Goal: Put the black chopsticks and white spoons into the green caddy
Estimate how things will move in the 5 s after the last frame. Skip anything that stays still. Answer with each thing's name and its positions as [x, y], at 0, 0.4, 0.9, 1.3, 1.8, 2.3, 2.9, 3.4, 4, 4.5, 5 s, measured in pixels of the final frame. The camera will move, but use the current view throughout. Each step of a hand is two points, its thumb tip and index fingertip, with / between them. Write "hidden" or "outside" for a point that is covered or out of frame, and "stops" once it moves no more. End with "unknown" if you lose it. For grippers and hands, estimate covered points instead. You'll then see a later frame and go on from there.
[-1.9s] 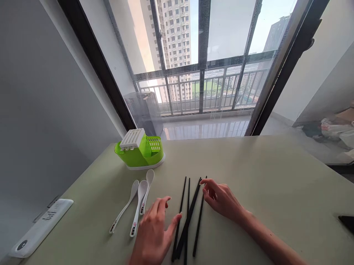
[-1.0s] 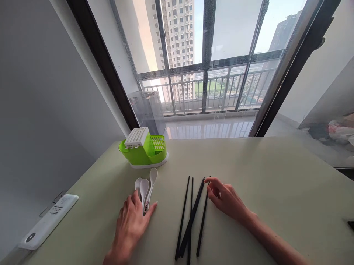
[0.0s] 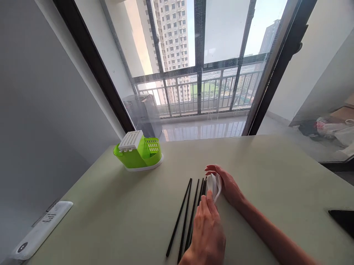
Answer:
green utensil caddy: [138, 153] [138, 153] [138, 153] [152, 153] [205, 153] stops
bunch of white spoons: [192, 191] [219, 195] [220, 212] stops
pair of black chopsticks: [183, 216] [183, 216] [183, 216] [183, 216] [183, 216] [183, 216] [183, 216] [183, 216] [182, 215] [170, 194] [169, 191]
right hand: [216, 166]/[206, 168] [210, 175]/[207, 171] [219, 169]/[218, 167] [224, 168]/[222, 167] [230, 167]/[228, 166] [244, 187]/[245, 184] [259, 239]/[256, 230] [261, 239]/[257, 233] [259, 233]/[257, 228] [260, 232]/[257, 228] [264, 234]/[257, 229]

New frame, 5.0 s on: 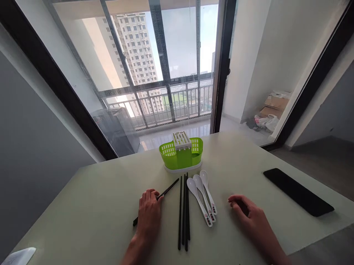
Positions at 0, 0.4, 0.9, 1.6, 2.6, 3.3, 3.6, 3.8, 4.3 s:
pair of black chopsticks: [158, 198] [158, 195] [160, 196] [161, 198] [162, 198] [150, 198] [154, 197] [152, 198] [149, 199]
left hand: [162, 196]/[160, 197] [161, 194]/[160, 195] [163, 196]/[165, 195] [165, 196]/[167, 196] [165, 200]/[169, 196] [149, 197]/[153, 211] [154, 199]/[156, 212] [152, 196]/[156, 209] [150, 194]/[154, 208]

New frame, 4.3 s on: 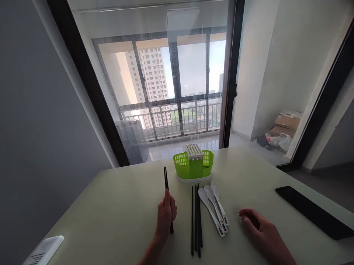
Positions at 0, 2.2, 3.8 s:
pair of black chopsticks: [168, 197] [180, 196] hidden
left hand: [169, 192]/[171, 207] [183, 202]/[188, 216] [186, 209]/[190, 221]
right hand: [243, 216]/[240, 216] [176, 174]/[183, 181] unknown

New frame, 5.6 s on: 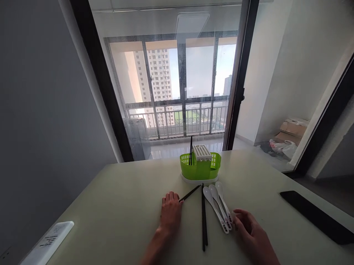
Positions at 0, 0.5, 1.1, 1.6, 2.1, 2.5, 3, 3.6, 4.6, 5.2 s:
pair of black chopsticks: [181, 200] [181, 201] [181, 199] [184, 192] [173, 189] [171, 189] [168, 191] [177, 191] stops
left hand: [180, 201]/[178, 201] [180, 201]/[177, 201] [180, 201]/[180, 203] [182, 195]/[186, 203] [169, 189]/[174, 202] [167, 188]/[172, 204] [161, 188]/[172, 200] [175, 189]/[174, 206] stops

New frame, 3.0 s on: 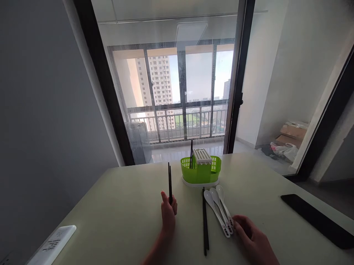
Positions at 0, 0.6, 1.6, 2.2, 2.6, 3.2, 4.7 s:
pair of black chopsticks: [170, 194] [179, 194] [179, 194] [180, 194] [180, 194] [181, 194] [192, 194]
left hand: [163, 191]/[173, 204] [177, 192]/[176, 209] [177, 191]/[176, 206] [179, 191]/[176, 207] [179, 191]/[176, 207] [178, 191]/[177, 207] [192, 201]/[198, 208]
right hand: [234, 222]/[232, 222] [234, 222]/[232, 222] [234, 223]/[232, 223] [234, 222]/[231, 222] [234, 222]/[231, 222] [234, 223]/[232, 222] [191, 179]/[192, 188]

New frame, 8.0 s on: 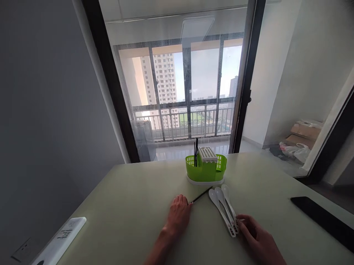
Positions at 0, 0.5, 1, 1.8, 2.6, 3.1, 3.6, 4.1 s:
pair of black chopsticks: [191, 202] [193, 199] [201, 194] [200, 194] [197, 148] [193, 153] [196, 152] [196, 152]
left hand: [190, 204]/[188, 205] [190, 200]/[191, 206] [194, 204]/[196, 210] [201, 205]/[204, 210] [200, 208]/[201, 210] stops
right hand: [238, 223]/[235, 221] [238, 222]/[236, 221] [209, 180]/[208, 182] [198, 183]/[199, 189] [197, 135]/[199, 140] [191, 145]/[192, 143] [197, 154]/[197, 154] [229, 222]/[231, 221]

